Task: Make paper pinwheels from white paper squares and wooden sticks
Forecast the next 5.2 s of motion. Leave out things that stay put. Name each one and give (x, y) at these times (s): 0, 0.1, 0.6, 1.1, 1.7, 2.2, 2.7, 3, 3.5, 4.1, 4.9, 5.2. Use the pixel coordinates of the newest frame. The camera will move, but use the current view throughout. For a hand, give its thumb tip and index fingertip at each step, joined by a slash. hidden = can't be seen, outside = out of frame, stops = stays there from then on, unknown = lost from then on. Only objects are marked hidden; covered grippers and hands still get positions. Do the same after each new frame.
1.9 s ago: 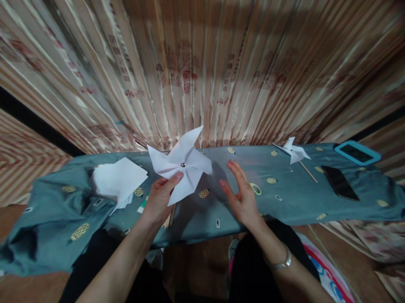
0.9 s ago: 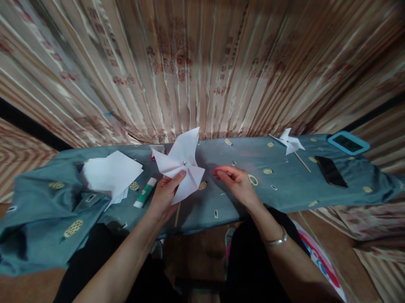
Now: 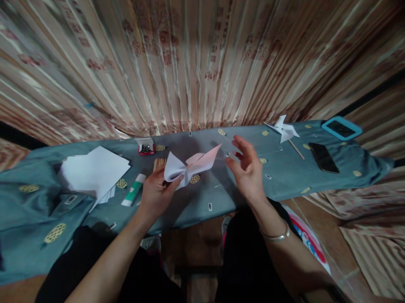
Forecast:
large white paper pinwheel: (188, 167) (189, 168) (194, 183) (194, 182) (210, 184) (213, 175) (200, 181) (196, 181) (190, 178) (187, 181) stops
thin wooden stick: (139, 198) (137, 198) (146, 196) (144, 205) (161, 184) (163, 185) (153, 194) stops
small metal thumbtack: (186, 167) (187, 169) hidden hidden hidden hidden (201, 181) (197, 181) (194, 177) (193, 178) (219, 168) (218, 176)
left hand: (183, 177)/(184, 174) (182, 177)/(184, 174) (186, 186)/(194, 181) (190, 193)/(197, 185) (179, 178)/(185, 174) (179, 177)/(184, 168) (198, 193)/(194, 187) (197, 183)/(193, 181) (192, 180)/(188, 175) (193, 182)/(188, 178) (188, 178)/(181, 175) (190, 180)/(183, 176)
right hand: (227, 158)/(234, 137) (229, 163)/(235, 136) (199, 182)/(192, 178) (201, 182)/(193, 183) (216, 185)/(213, 182) (214, 176)/(215, 175) (201, 184)/(203, 180) (198, 181)/(199, 178) (198, 178)/(191, 176) (195, 180)/(191, 180) (220, 168)/(219, 169) (219, 175)/(216, 171)

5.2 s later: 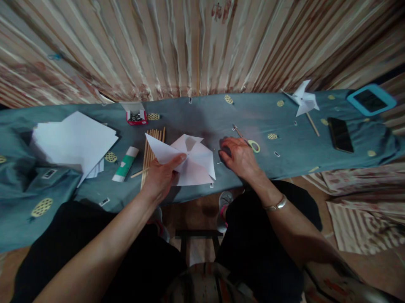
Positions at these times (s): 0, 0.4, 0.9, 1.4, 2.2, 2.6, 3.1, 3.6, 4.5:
large white paper pinwheel: (187, 157) (186, 155) (190, 154) (191, 155) (192, 155) (191, 153) (169, 138) stops
left hand: (189, 155)/(180, 150) (188, 154)/(181, 149) (193, 156)/(187, 151) (195, 157)/(188, 151) (196, 159)/(190, 152) (195, 158)/(187, 149) (173, 142)/(163, 135) (174, 142)/(167, 140) (176, 143)/(162, 128)
right hand: (222, 151)/(218, 146) (215, 170)/(203, 156) (205, 165)/(199, 165) (200, 161)/(202, 163) (200, 160)/(201, 164) (197, 161)/(199, 164) (248, 129)/(244, 128) (214, 148)/(211, 151) (215, 153)/(210, 156)

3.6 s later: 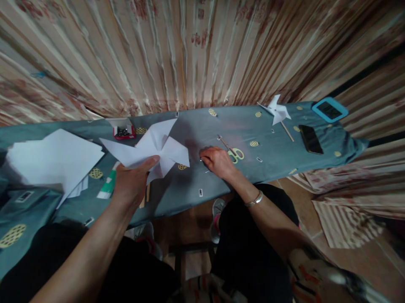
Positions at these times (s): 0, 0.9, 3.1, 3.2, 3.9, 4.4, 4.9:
large white paper pinwheel: (158, 153) (158, 154) (164, 156) (164, 156) (165, 157) (167, 158) (169, 163)
small metal thumbtack: hidden hidden hidden hidden hidden (206, 164) (176, 168)
left hand: (162, 156)/(155, 154) (163, 156)/(149, 143) (164, 160)/(159, 157) unknown
right hand: (202, 158)/(200, 161) (203, 163)/(199, 166) (208, 167)/(207, 168) (209, 166)/(208, 168) (213, 164)/(211, 163) (207, 165)/(207, 168) (178, 172)/(179, 173)

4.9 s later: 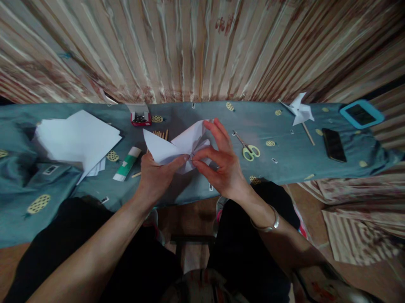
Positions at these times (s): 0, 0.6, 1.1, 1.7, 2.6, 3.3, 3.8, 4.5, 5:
large white paper pinwheel: (185, 151) (185, 154) (185, 154) (185, 154) (188, 158) stops
left hand: (189, 157)/(182, 154) (189, 159)/(181, 160) (189, 160)/(183, 160) (189, 160)/(181, 157) (191, 162)/(182, 159) (192, 164)/(185, 160) (192, 163)/(184, 159) (189, 163)/(180, 162) (189, 162)/(180, 158)
right hand: (194, 162)/(195, 164) (191, 166)/(194, 165) (193, 163)/(194, 164) (193, 164)/(194, 165) (190, 165)/(200, 137) (192, 166)/(203, 126) (189, 165)/(204, 125) (188, 164)/(201, 130) (189, 164)/(199, 133)

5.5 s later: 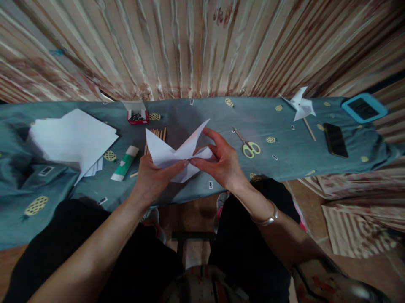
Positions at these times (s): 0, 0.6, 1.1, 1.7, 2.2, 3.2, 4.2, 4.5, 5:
large white paper pinwheel: (187, 158) (185, 158) (199, 147) (188, 164) (190, 186) (199, 187) (212, 171) stops
thin wooden stick: (135, 174) (135, 174) (135, 174) (135, 174) (135, 174) (161, 160) (178, 158) (175, 157) (174, 159)
small metal thumbtack: (189, 160) (189, 160) (203, 149) hidden hidden hidden hidden hidden hidden
left hand: (188, 162)/(182, 157) (188, 163)/(181, 160) (167, 155)/(168, 146) (186, 170)/(185, 171) (177, 184)/(191, 179) (158, 154)/(162, 149) (188, 158)/(193, 154) (181, 156)/(188, 154) (181, 155)/(185, 156)
right hand: (187, 162)/(199, 129) (189, 162)/(198, 132) (202, 154)/(214, 124) (193, 172)/(197, 141) (203, 174)/(193, 178) (209, 183)/(200, 183) (215, 167)/(211, 160) (216, 160)/(211, 154) (210, 165)/(208, 157)

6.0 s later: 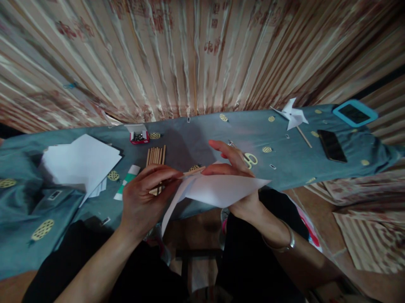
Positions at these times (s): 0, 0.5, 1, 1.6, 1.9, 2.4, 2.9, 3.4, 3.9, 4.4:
thin wooden stick: (172, 180) (171, 180) (171, 179) (160, 187) (157, 188) (153, 189) (155, 189) stops

